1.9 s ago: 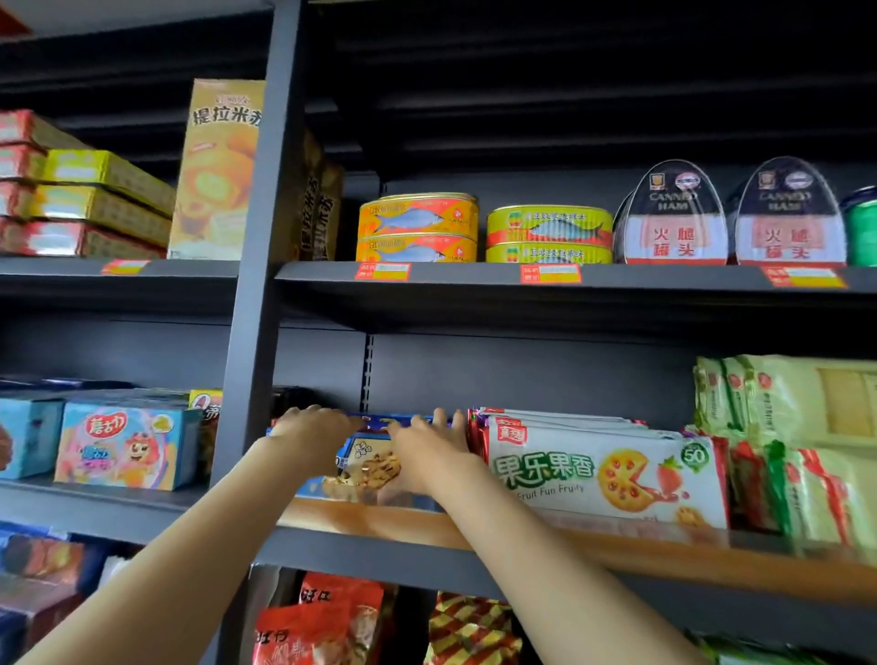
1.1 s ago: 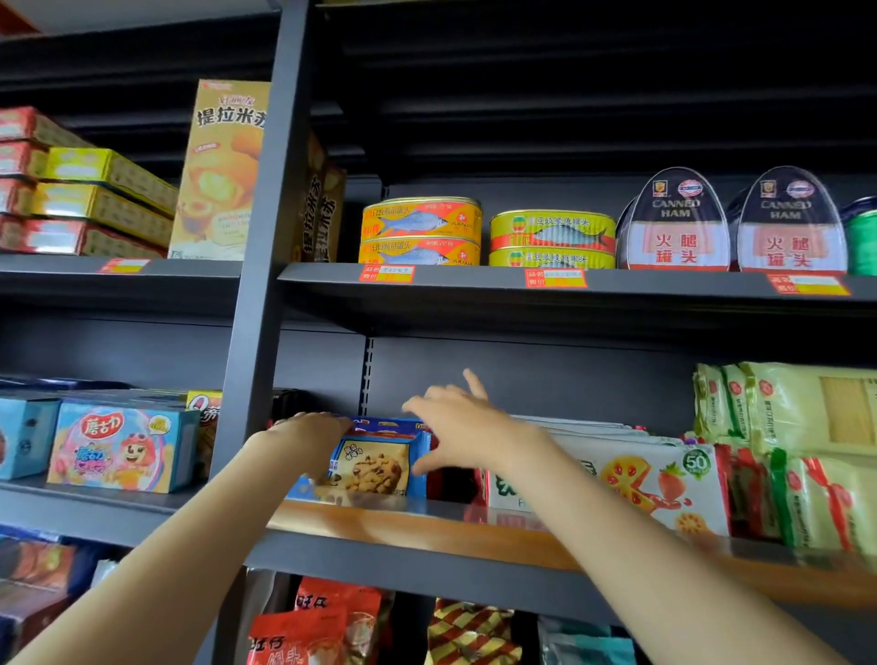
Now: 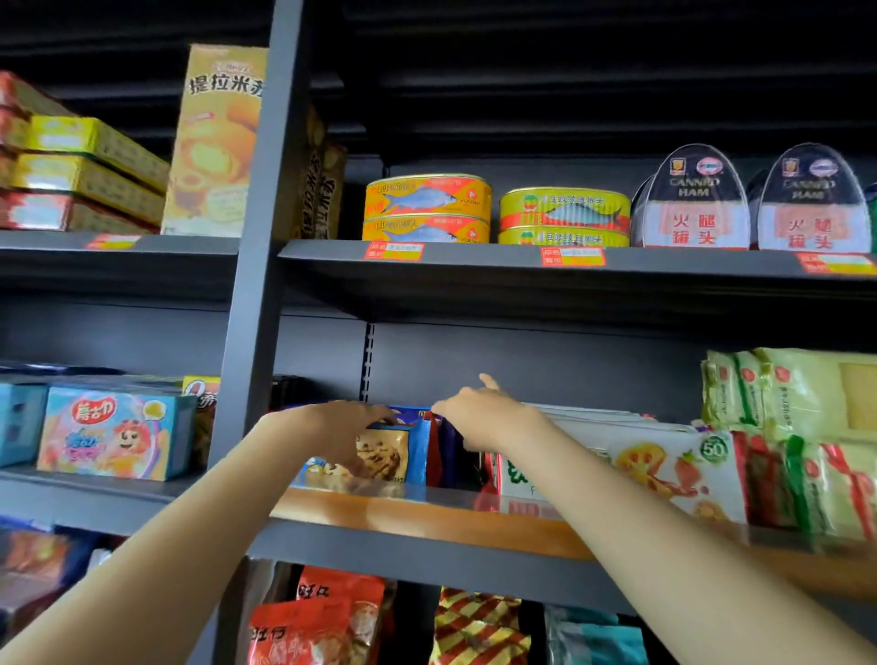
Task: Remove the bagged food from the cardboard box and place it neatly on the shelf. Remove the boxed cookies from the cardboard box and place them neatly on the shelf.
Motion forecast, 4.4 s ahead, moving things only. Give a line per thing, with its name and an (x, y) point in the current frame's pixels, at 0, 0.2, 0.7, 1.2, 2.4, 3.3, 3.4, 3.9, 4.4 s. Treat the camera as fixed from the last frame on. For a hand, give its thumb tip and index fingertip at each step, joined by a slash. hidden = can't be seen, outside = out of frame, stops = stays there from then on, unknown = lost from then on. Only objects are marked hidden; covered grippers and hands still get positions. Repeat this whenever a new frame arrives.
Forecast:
blue chocolate chip cookie pack: (333, 450) (315, 453) (322, 452) (327, 454) (326, 450) (336, 450) (335, 452) (323, 447) (320, 453)
left hand: (367, 470)/(395, 413) (351, 470)/(383, 413) (361, 469)/(393, 416) (338, 476)/(378, 404) (356, 473)/(382, 399) (396, 482)/(415, 409) (398, 482)/(416, 408) (352, 481)/(384, 409) (526, 478)/(528, 399)
right hand: (464, 427)/(439, 416) (453, 425)/(440, 423) (442, 409)/(435, 409) (391, 479)/(398, 404) (403, 447)/(404, 387) (479, 441)/(455, 431) (475, 437)/(445, 427) (489, 409)/(463, 391) (634, 501)/(602, 412)

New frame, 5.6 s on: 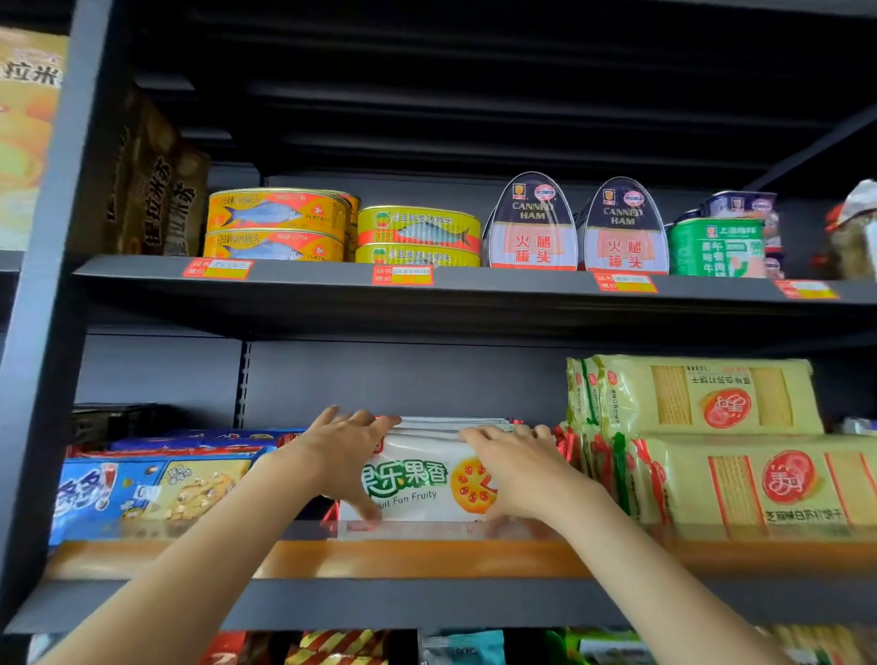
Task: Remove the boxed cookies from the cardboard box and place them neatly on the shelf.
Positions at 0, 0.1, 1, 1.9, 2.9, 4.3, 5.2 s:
white Fruit Fun Fruity biscuit pack: (445, 483) (440, 480) (437, 474) (437, 474) (437, 474) (449, 481) (397, 477)
left hand: (382, 514)/(402, 409) (378, 513)/(396, 410) (506, 481)/(497, 389) (798, 502)/(727, 424) (803, 493)/(745, 413) (405, 504)/(407, 417) (446, 506)/(458, 425)
right hand: (478, 517)/(462, 433) (473, 518)/(453, 426) (584, 462)/(565, 385) (845, 518)/(771, 422) (829, 511)/(774, 419) (455, 510)/(427, 418) (493, 394)/(486, 395)

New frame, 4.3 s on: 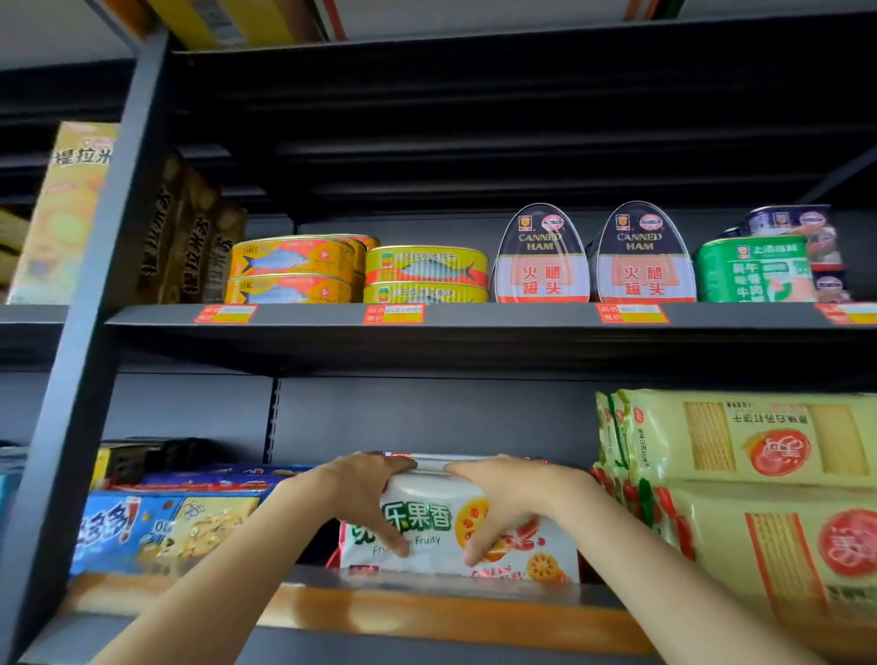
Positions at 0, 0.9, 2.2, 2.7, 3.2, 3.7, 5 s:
blue chocolate chip cookie pack: (164, 535) (164, 535) (164, 535) (164, 535) (164, 535) (164, 535) (186, 531)
white Fruit Fun Fruity biscuit pack: (456, 528) (399, 522) (400, 523) (466, 523) (470, 525) (478, 525) (483, 528)
left hand: (409, 551)/(418, 456) (449, 556)/(468, 466) (461, 547)/(448, 468) (528, 541)/(507, 478) (446, 549)/(449, 458) (295, 484)/(304, 446) (194, 540)/(249, 469)
right hand: (461, 562)/(438, 458) (500, 434)/(497, 435) (556, 522)/(514, 457) (556, 480)/(533, 445) (535, 551)/(510, 459) (387, 522)/(381, 444) (236, 559)/(268, 480)

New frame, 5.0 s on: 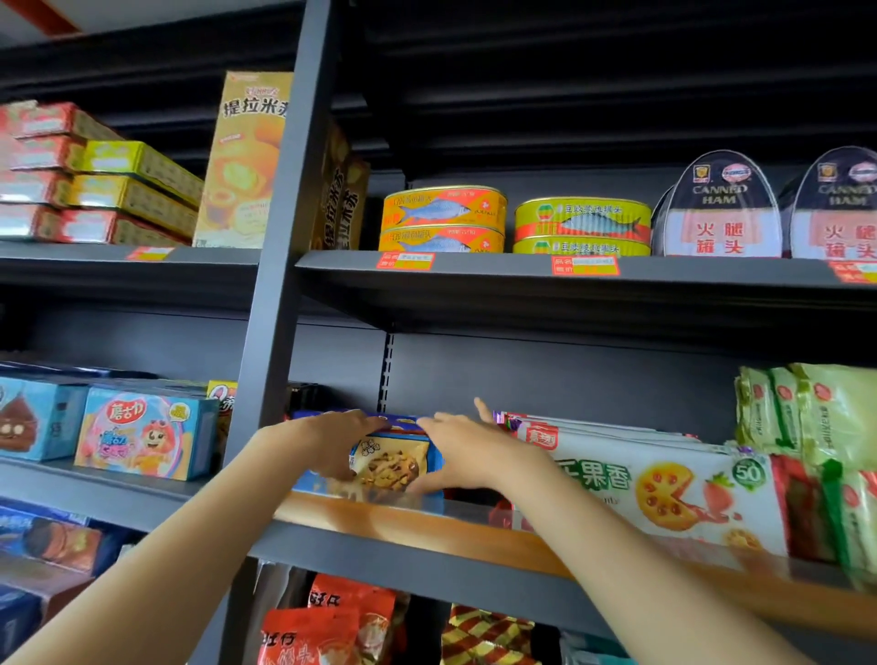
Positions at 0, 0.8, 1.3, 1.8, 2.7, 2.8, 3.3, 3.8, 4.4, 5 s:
white Fruit Fun Fruity biscuit pack: (644, 491) (641, 484) (632, 483) (630, 485) (624, 497) (619, 498) (604, 495) (601, 495) stops
left hand: (353, 472)/(392, 414) (418, 456)/(462, 402) (398, 459)/(430, 408) (513, 457)/(518, 378) (599, 473)/(565, 399) (597, 479)/(564, 410) (602, 480)/(554, 417) (627, 447)/(579, 404) (605, 430)/(586, 422) (610, 427)/(596, 421)
right hand: (401, 492)/(413, 425) (594, 517)/(580, 424) (588, 510)/(575, 426) (666, 484)/(644, 397) (637, 464)/(632, 409) (641, 491)/(632, 421) (623, 493)/(622, 433) (663, 410)/(656, 392) (694, 418)/(638, 413) (696, 429)/(697, 442)

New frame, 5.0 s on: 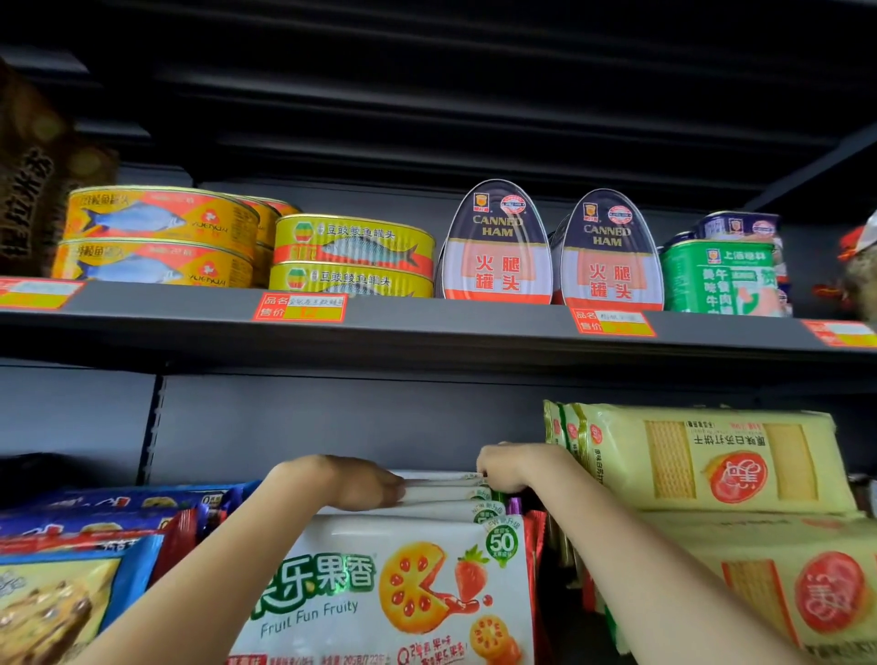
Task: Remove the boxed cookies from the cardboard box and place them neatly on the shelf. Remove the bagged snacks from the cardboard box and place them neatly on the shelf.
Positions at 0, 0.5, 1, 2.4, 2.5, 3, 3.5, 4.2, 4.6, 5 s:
white Fruit Fun Fruity biscuit pack: (386, 592) (386, 592) (379, 577) (409, 584) (410, 587) (388, 585) (389, 566) stops
left hand: (408, 485)/(404, 473) (408, 487)/(406, 475) (404, 545)/(384, 494) (316, 612)/(322, 451) (331, 617)/(344, 464) (315, 615)/(333, 484) (569, 595)/(566, 496) (678, 600)/(615, 505) (734, 607)/(737, 508) (701, 626)/(684, 517)
right hand: (504, 471)/(503, 487) (473, 475)/(481, 505) (408, 585)/(403, 494) (489, 610)/(477, 455) (466, 637)/(460, 487) (442, 633)/(447, 497) (678, 538)/(642, 465) (711, 622)/(665, 503) (849, 610)/(786, 501) (832, 604)/(778, 490)

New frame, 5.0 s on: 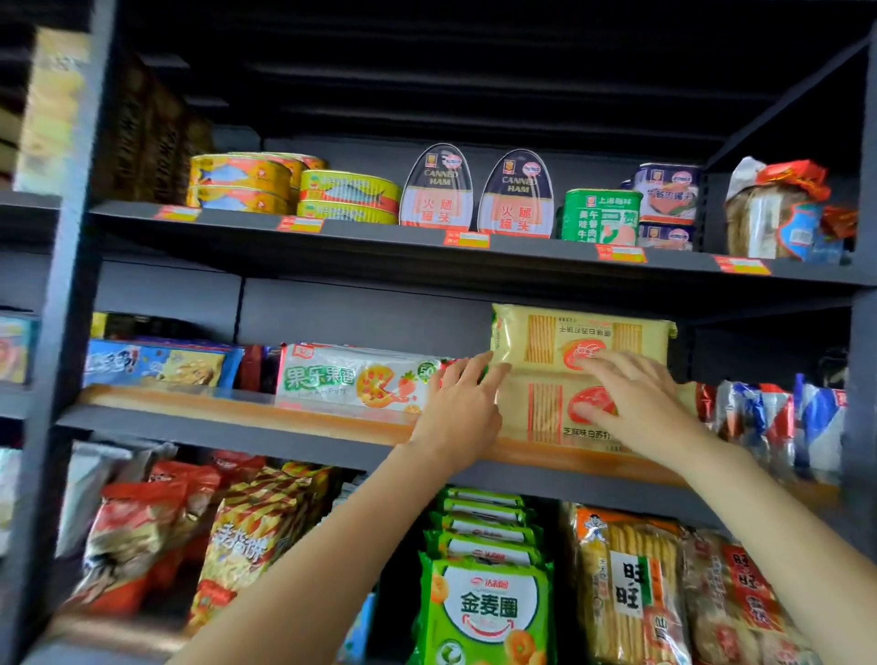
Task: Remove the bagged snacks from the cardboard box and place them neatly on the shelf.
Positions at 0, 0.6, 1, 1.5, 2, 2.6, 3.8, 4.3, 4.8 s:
red Want Want snack bag: (126, 542) (126, 542) (126, 542) (116, 546) (126, 539) (145, 540) (142, 538) (143, 538) (157, 529)
red Want Want snack bag: (181, 500) (154, 500) (139, 500) (123, 500) (160, 497) (162, 498) (178, 493) (185, 486) (208, 478)
left hand: (490, 401)/(504, 355) (215, 419)/(238, 404) (81, 511)/(113, 469) (118, 575)/(134, 527) (136, 553)/(125, 497) (135, 564)/(137, 492) (152, 541)/(146, 490) (167, 538)/(144, 490) (172, 531)/(152, 486)
right hand: (566, 400)/(570, 348) (324, 384)/(347, 370) (170, 579)/(174, 528) (147, 523)/(157, 483) (173, 497)/(186, 474) (157, 501)/(174, 481) (163, 493)/(199, 471) (180, 483)/(225, 458) (227, 479)/(244, 464)

